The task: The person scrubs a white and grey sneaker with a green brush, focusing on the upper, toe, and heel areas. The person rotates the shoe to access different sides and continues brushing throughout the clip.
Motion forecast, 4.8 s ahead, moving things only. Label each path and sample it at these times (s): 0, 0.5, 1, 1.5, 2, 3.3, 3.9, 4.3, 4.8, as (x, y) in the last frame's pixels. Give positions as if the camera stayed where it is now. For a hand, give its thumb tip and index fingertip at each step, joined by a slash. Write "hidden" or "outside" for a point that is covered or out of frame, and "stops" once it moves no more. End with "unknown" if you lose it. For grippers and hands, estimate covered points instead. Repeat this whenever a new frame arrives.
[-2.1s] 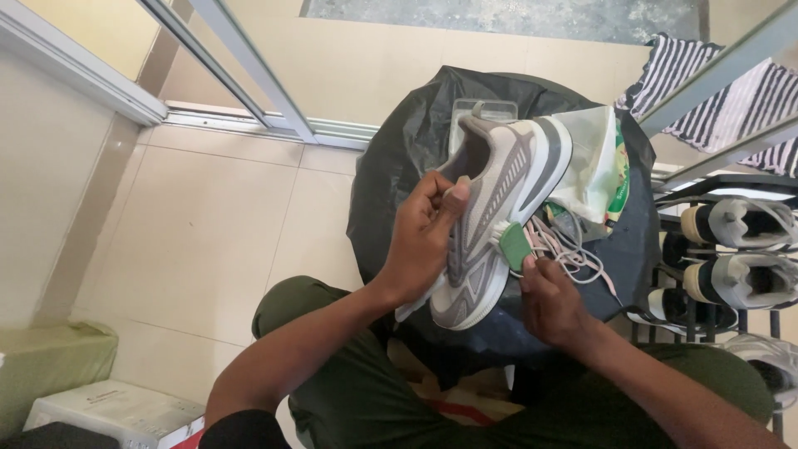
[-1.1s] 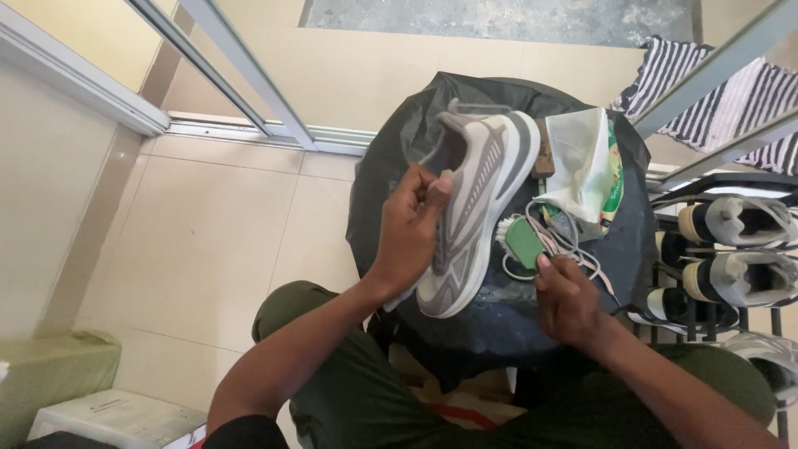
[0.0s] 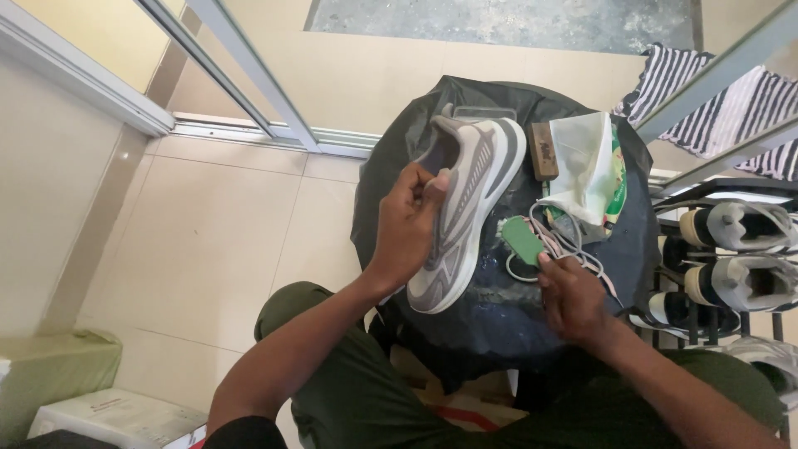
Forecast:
white and grey sneaker: (466, 208) (487, 232) (485, 233) (490, 239) (488, 238) (485, 232) (503, 265) (517, 277) (505, 275)
green brush: (526, 244) (517, 255) (534, 244) (495, 288) (472, 313) (485, 293) (588, 213) (596, 222) (558, 285)
left hand: (438, 175)/(437, 197) (469, 191)/(467, 213) (465, 193)/(462, 216) (476, 201)/(470, 225) (480, 209)/(463, 231) (471, 206)/(459, 227) (525, 232)/(510, 248) (511, 273)/(516, 273) (469, 312)/(459, 277)
right hand: (544, 283)/(540, 260) (535, 291)/(530, 273) (555, 285)/(548, 262) (524, 310)/(513, 301) (498, 339)/(487, 319) (514, 324)/(503, 299) (603, 249)/(604, 229) (613, 257)/(612, 236) (569, 317)/(569, 290)

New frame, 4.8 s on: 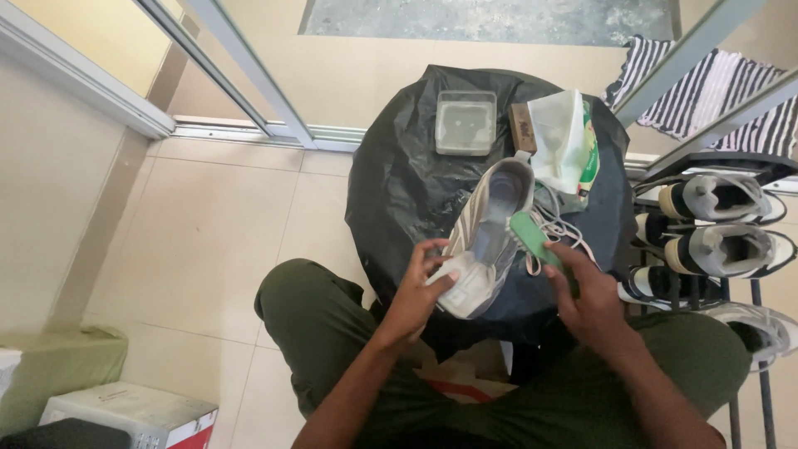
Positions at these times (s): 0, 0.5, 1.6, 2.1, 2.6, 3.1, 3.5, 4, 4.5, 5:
green brush: (534, 241) (491, 267) (492, 273) (488, 279) (480, 271) (502, 276) (506, 281) (501, 283) (491, 302) (484, 318)
left hand: (454, 272)/(445, 242) (477, 311)/(483, 284) (482, 326)/(491, 281) (486, 320)/(492, 286) (481, 318)/(484, 281) (482, 328)/(487, 281) (483, 329)/(487, 282) (484, 331)/(489, 283) (484, 328)/(487, 284) (478, 328)/(482, 282)
right hand: (545, 269)/(543, 244) (496, 303)/(498, 285) (488, 310)/(494, 291) (483, 316)/(490, 294) (478, 310)/(484, 287) (502, 314)/(506, 292) (511, 320)/(510, 296) (502, 320)/(503, 302) (489, 341)/(493, 319) (487, 364)/(490, 332)

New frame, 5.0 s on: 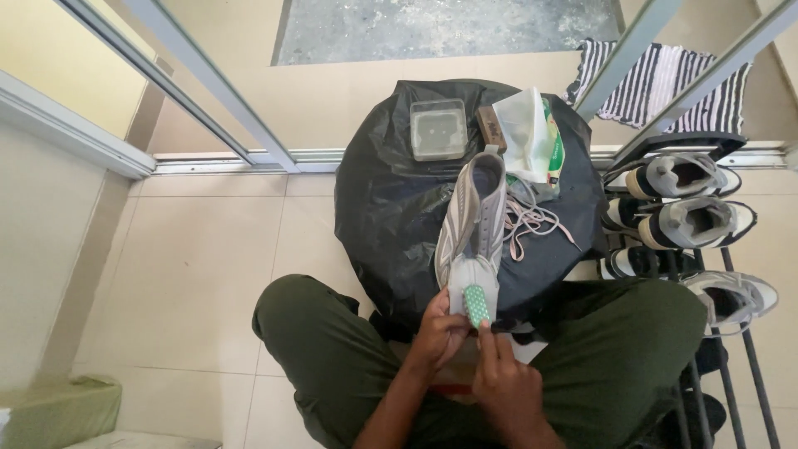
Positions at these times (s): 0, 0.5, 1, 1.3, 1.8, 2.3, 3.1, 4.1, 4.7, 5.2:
white and grey sneaker: (473, 233) (473, 232) (473, 233) (472, 233) (471, 229) (472, 225) (469, 220) (469, 217) (468, 227) (467, 226)
green brush: (478, 309) (474, 272) (481, 290) (477, 281) (484, 267) (490, 261) (487, 288) (480, 269) (438, 114) (451, 115)
left hand: (473, 320)/(472, 276) (477, 318)/(473, 276) (478, 320)/(474, 277) (479, 320)/(476, 276) (483, 318)/(480, 271) (484, 310)/(481, 271) (482, 306)/(479, 269) (477, 302)/(476, 265) (476, 306)/(473, 264) (466, 290)/(474, 300)
right hand: (485, 354)/(485, 323) (476, 304)/(479, 287) (491, 326)/(489, 306) (478, 320)/(483, 295) (488, 301)/(488, 284) (497, 296)/(495, 278) (487, 322)/(491, 302) (479, 305)/(485, 283) (452, 126)/(450, 117) (462, 118)/(463, 136)

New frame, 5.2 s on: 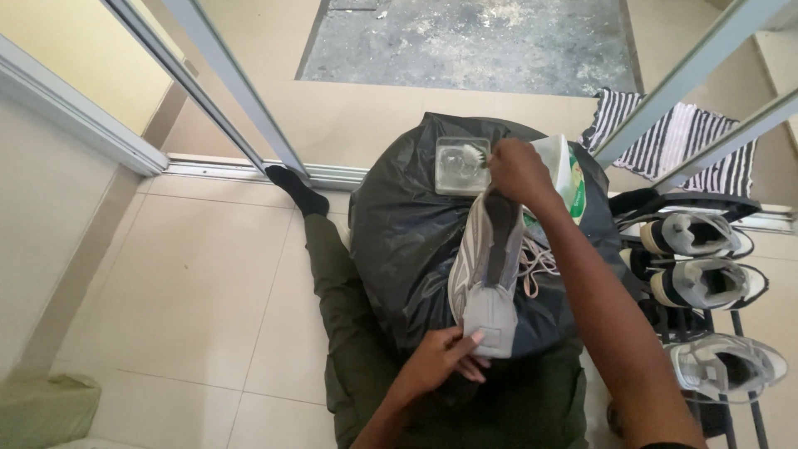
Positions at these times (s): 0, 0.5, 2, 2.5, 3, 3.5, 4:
white and grey sneaker: (487, 268) (492, 272) (488, 283) stops
green brush: (481, 156) (521, 216) (495, 244) (502, 251) (500, 256) (489, 261) (488, 259)
left hand: (482, 335)/(488, 344) (491, 259)/(468, 230) (465, 261)/(460, 257) stops
right hand: (491, 160)/(491, 177) (537, 221)/(531, 218) (496, 284)/(494, 259) (504, 294)/(499, 268) (500, 300)/(495, 272) (493, 305)/(485, 275) (490, 301)/(490, 276)

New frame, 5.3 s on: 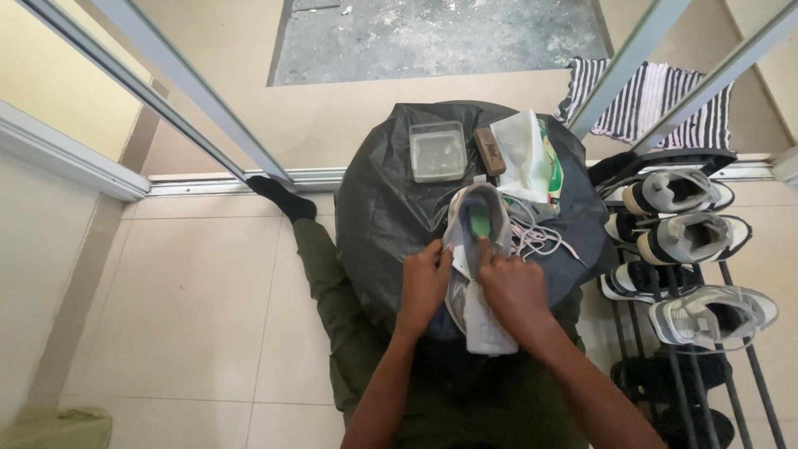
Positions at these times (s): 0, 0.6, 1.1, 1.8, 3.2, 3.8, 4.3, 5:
green brush: (481, 228) (478, 215) (476, 243) (486, 311) (498, 315) (496, 320) (497, 313) (507, 338)
left hand: (446, 250)/(449, 247) (446, 251)/(448, 244) (446, 249)/(447, 245) (454, 249)/(448, 269) (488, 336)/(492, 310) (481, 329)/(485, 304) (478, 331)/(482, 307) (473, 329)/(478, 300)
right hand: (496, 268)/(486, 245) (483, 255)/(477, 233) (491, 291)/(479, 263) (505, 368)/(486, 332) (515, 343)/(513, 334) (514, 355)/(506, 351) (505, 350)/(505, 342) (516, 381)/(517, 365)

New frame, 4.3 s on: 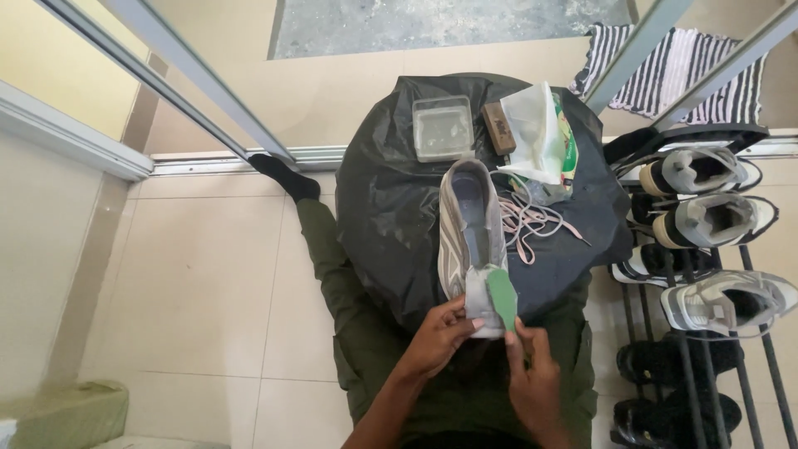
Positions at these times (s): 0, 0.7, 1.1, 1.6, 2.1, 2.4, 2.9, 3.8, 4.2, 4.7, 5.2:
green brush: (504, 301) (513, 326) (497, 293) (485, 296) (491, 320) (505, 334) (514, 315) (514, 259) (506, 246) (502, 242) (502, 240)
left hand: (483, 320)/(488, 295) (478, 318)/(484, 287) (481, 317)/(492, 295) (486, 332)/(490, 293) (476, 326)/(488, 297) (477, 323)/(487, 294) (478, 326)/(483, 288) (472, 232)/(469, 210) (488, 214)/(492, 218) (486, 217)/(495, 220) (480, 224)/(486, 225)
right hand: (511, 339)/(511, 331) (521, 370)/(523, 353) (499, 336)/(502, 329) (490, 339)/(494, 328) (497, 365)/(501, 346) (509, 379)/(514, 365) (524, 357)/(524, 339) (533, 283)/(525, 282) (521, 266)/(513, 282) stops

